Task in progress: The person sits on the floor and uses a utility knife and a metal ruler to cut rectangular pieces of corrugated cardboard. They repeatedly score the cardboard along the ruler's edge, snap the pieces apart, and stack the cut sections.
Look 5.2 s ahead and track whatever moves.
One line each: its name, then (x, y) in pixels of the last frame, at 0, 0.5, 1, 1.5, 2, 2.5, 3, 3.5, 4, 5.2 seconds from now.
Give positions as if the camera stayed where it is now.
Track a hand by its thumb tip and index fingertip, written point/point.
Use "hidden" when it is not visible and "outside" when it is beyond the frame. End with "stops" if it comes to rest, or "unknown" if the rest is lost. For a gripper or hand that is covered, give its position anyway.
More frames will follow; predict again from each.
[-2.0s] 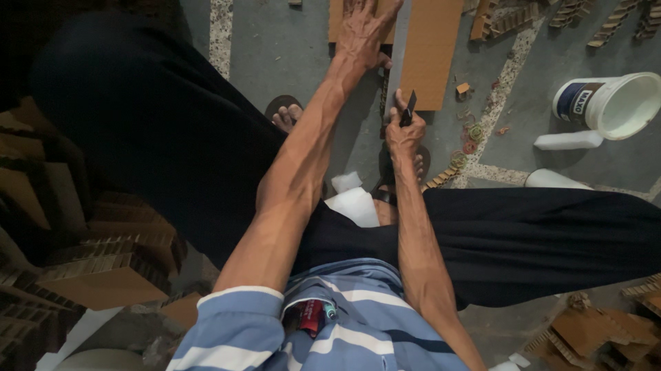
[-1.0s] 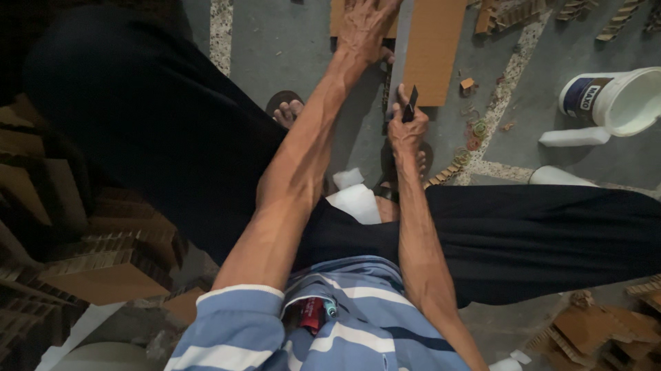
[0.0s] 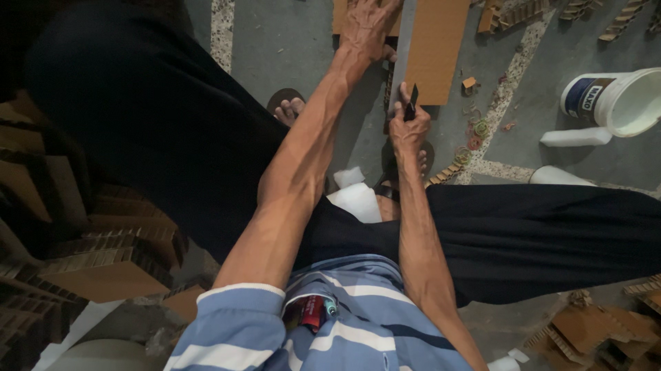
black and blue utility knife: (410, 110) (411, 110) (412, 110) (411, 106) (428, 64) (422, 9) (422, 12) (420, 15) (412, 95) (433, 115)
metal ruler: (403, 48) (403, 48) (406, 46) (402, 50) (401, 50) (401, 42) (402, 44) (402, 36) (409, 22) (422, 30)
left hand: (391, 57)/outside (392, 58)/outside (394, 57)/outside (392, 53)/outside (389, 38)/outside (389, 62)/outside (386, 63)/(405, 5) (386, 70)/(405, 2) (393, 65)/outside (384, 52)/outside
right hand: (399, 104)/(403, 86) (401, 105)/(404, 86) (400, 104)/(404, 85) (399, 100)/(405, 82) (425, 53)/(423, 43) outside outside (419, 5)/outside (409, 89)/(413, 70) (417, 105)/(426, 111)

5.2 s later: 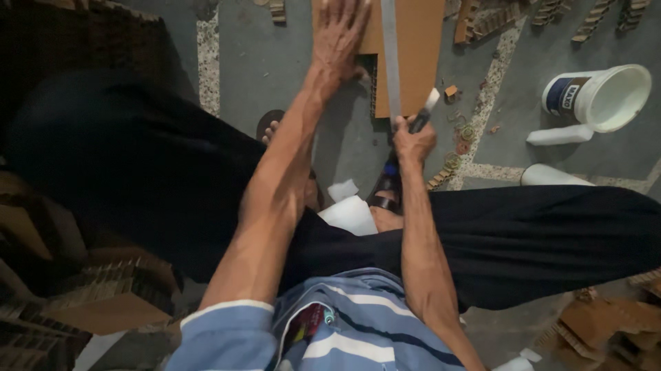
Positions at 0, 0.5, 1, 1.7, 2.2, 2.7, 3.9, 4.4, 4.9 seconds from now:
black and blue utility knife: (415, 127) (423, 117) (421, 112) (396, 22) (395, 16) (394, 23) (396, 30) (393, 44) (388, 86)
metal ruler: (391, 54) (412, 48) (404, 43) (398, 24) stops
left hand: (363, 71)/outside (349, 45)/outside (360, 48)/outside (360, 49)/outside (365, 48)/outside (362, 46)/outside (370, 47)/outside (365, 38)/outside (363, 50)/outside
right hand: (399, 118)/(408, 123) (410, 106)/(417, 106) (412, 96)/(426, 91) (391, 6)/outside (388, 1)/outside outside (387, 5)/outside (389, 27)/(395, 9) (382, 77)/(387, 59)

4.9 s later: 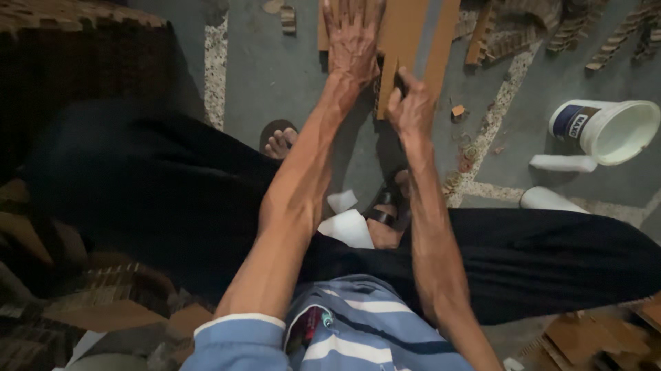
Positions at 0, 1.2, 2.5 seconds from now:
black and blue utility knife: (402, 98) (397, 145) (288, 93)
right hand: (396, 88)/(404, 69) (393, 141)/(399, 120) (359, 137)/(363, 129)

